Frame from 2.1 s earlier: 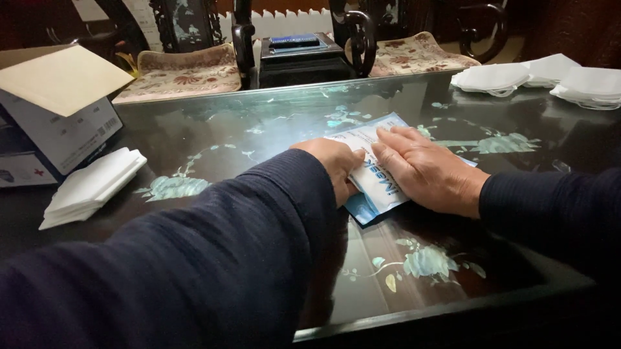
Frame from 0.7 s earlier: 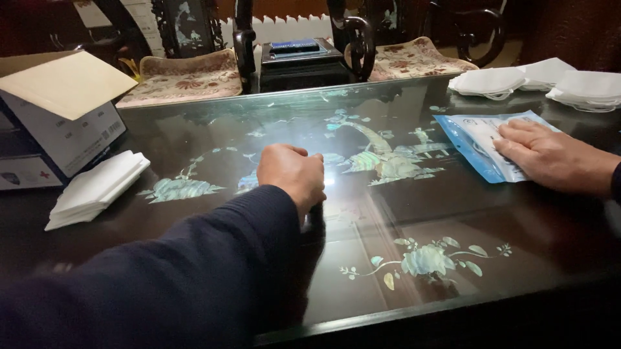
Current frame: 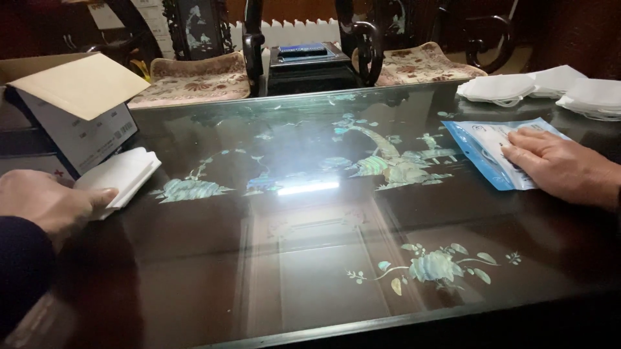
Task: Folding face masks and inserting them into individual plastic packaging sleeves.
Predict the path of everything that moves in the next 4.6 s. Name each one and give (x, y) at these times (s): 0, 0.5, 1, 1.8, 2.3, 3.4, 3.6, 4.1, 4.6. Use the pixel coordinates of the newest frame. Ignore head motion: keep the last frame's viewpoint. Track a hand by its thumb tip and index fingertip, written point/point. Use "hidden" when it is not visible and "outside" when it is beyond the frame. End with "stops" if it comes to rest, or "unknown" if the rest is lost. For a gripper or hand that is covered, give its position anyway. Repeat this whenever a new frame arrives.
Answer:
blue and white plastic mask pouch: (508, 152) (512, 154) (506, 150) (508, 125) (508, 125) (508, 125) (508, 125) (422, 147) (401, 163)
white folded face mask: (115, 176) (140, 122) (343, 140) (343, 139) (346, 134) (348, 160) (351, 159) (381, 149) (364, 147)
left hand: (119, 190)/(78, 207) (129, 124)/(118, 130) (317, 171)/(315, 156) (321, 142)/(327, 158) (341, 152)/(347, 162) (349, 165)/(338, 170) (339, 151)/(346, 154) (371, 148)/(377, 145) (368, 180)/(359, 170)
right hand: (505, 149)/(510, 136) (505, 150)/(511, 136) (505, 149)/(509, 138) (362, 140)/(362, 145) (358, 151)/(364, 149) (375, 135)/(386, 130) (464, 130)/(476, 126) (418, 141)/(420, 149) (368, 147)/(372, 160)

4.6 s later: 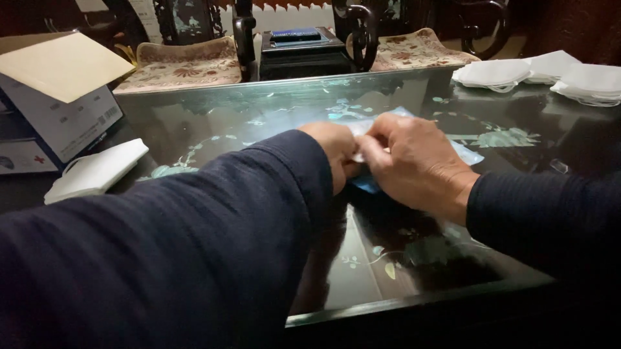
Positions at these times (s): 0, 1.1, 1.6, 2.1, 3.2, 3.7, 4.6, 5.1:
blue and white plastic mask pouch: (398, 147) (399, 158) (457, 136) (501, 134) (498, 130) (473, 156) stops
white folded face mask: (99, 171) (99, 171) (99, 171) (103, 166) (319, 126) (327, 113) (335, 124) (337, 140)
left hand: (362, 168)/(353, 158) (365, 152)/(346, 144) (324, 177)/(305, 180) (98, 181)/(51, 195) (276, 132)/(297, 127) (298, 123)/(305, 130) (325, 138)/(325, 139) (348, 157)/(331, 143)
right hand: (363, 133)/(367, 147) (371, 142)/(359, 128) (457, 135)/(471, 153) (495, 127)/(495, 136) (492, 128)/(496, 116) (362, 95)/(356, 105) (355, 119)/(348, 133) (386, 113)/(397, 99)

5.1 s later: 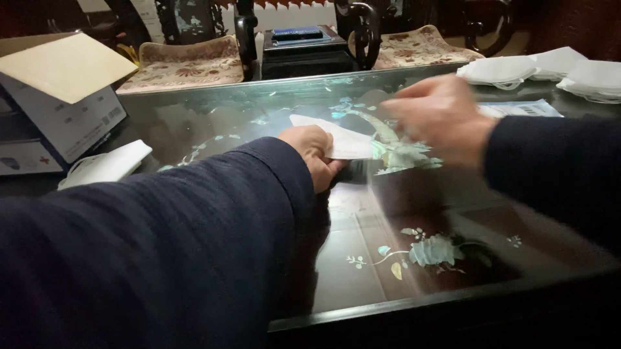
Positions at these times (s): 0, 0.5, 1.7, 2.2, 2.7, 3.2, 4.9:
blue and white plastic mask pouch: (514, 111) (474, 124) (397, 151) (399, 156) (439, 139) (504, 130) (507, 130)
left hand: (348, 157)/(331, 143) (344, 165)/(329, 148) (381, 148)/(378, 144) (375, 165)/(361, 159) (330, 166)/(307, 171) (230, 129)/(228, 133) unknown
right hand: (387, 112)/(398, 98) (473, 122)/(476, 134) (395, 124)/(390, 110) (386, 136)/(373, 127) (438, 146)/(454, 150) (496, 129)/(498, 112) (495, 130)/(499, 114)

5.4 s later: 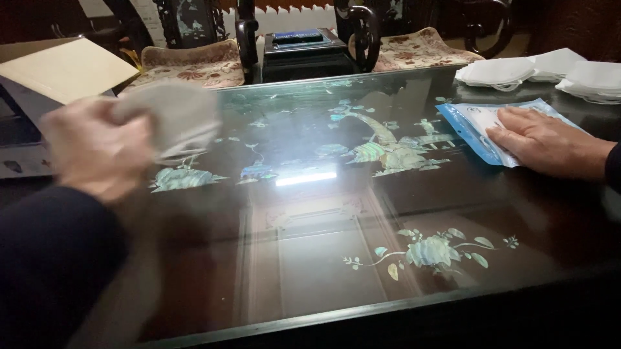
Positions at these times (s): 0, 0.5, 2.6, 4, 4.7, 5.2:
blue and white plastic mask pouch: (503, 131) (492, 134) (493, 132) (379, 153) (396, 157) (432, 140)
white folded face mask: (170, 118) (339, 122) (348, 143) (345, 162) hidden hidden
left hand: (150, 114)/(147, 118) (303, 137)/(318, 131) (340, 140)/(344, 143) (353, 112)/(353, 136) (354, 158)/(343, 152) (308, 152)/(300, 151)
right hand: (491, 131)/(495, 118) (465, 89)/(469, 82) (465, 136)/(491, 130) (370, 129)/(367, 135) (373, 144)/(359, 128) (430, 143)/(434, 146)

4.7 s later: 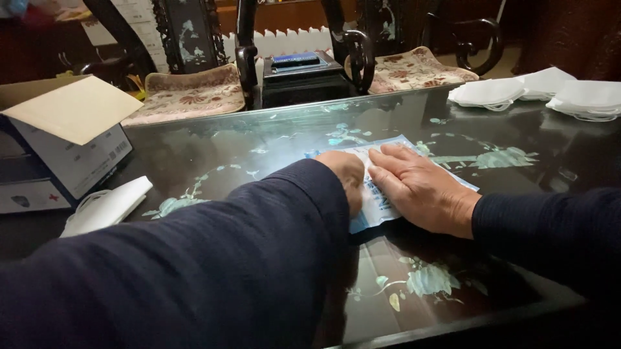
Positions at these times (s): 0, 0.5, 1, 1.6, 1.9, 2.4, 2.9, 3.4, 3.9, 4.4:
blue and white plastic mask pouch: (390, 185) (423, 167) (502, 153) (508, 154) (511, 155) (503, 154) (485, 153) stops
white folded face mask: (109, 207) (109, 207) (109, 207) (108, 207) (107, 206) (331, 158) (336, 152) (336, 149) (342, 162) (339, 172)
left hand: (351, 181)/(340, 175) (307, 176)/(298, 175) (234, 173)/(232, 169) (104, 222)/(64, 246) (102, 223)/(60, 225) (302, 187)/(301, 176) (309, 169)/(322, 158) (337, 162)/(335, 169) (328, 170)/(329, 166) (350, 191)/(331, 182)
right hand: (369, 168)/(355, 152) (425, 164)/(430, 166) (503, 148)/(502, 141) (501, 150)/(506, 136) (502, 151)/(508, 135) (499, 150)/(503, 140) (457, 113)/(454, 116) (345, 165)/(348, 169) (366, 141)/(358, 160) (359, 151)/(370, 149)

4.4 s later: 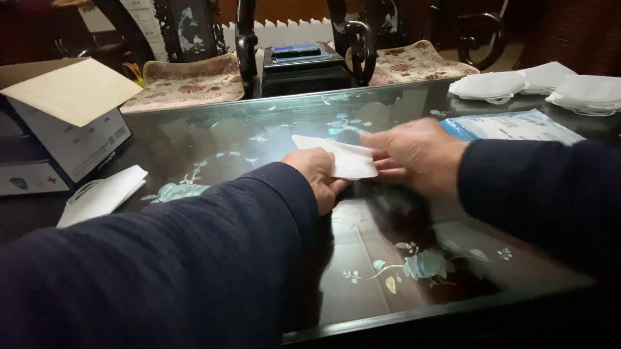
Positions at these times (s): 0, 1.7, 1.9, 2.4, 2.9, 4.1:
blue and white plastic mask pouch: (506, 130) (382, 171) (385, 172) (389, 175) (381, 172) (500, 141)
left hand: (350, 180)/(331, 171) (356, 140)/(358, 151) (369, 163)/(365, 150) (353, 181)/(347, 167) (311, 170)/(300, 166) (107, 206)/(59, 229)
right hand: (361, 139)/(372, 138) (368, 144)/(364, 140) (375, 150)/(359, 133) (373, 155)/(358, 140) (372, 161)/(368, 142) (499, 136)/(505, 121)

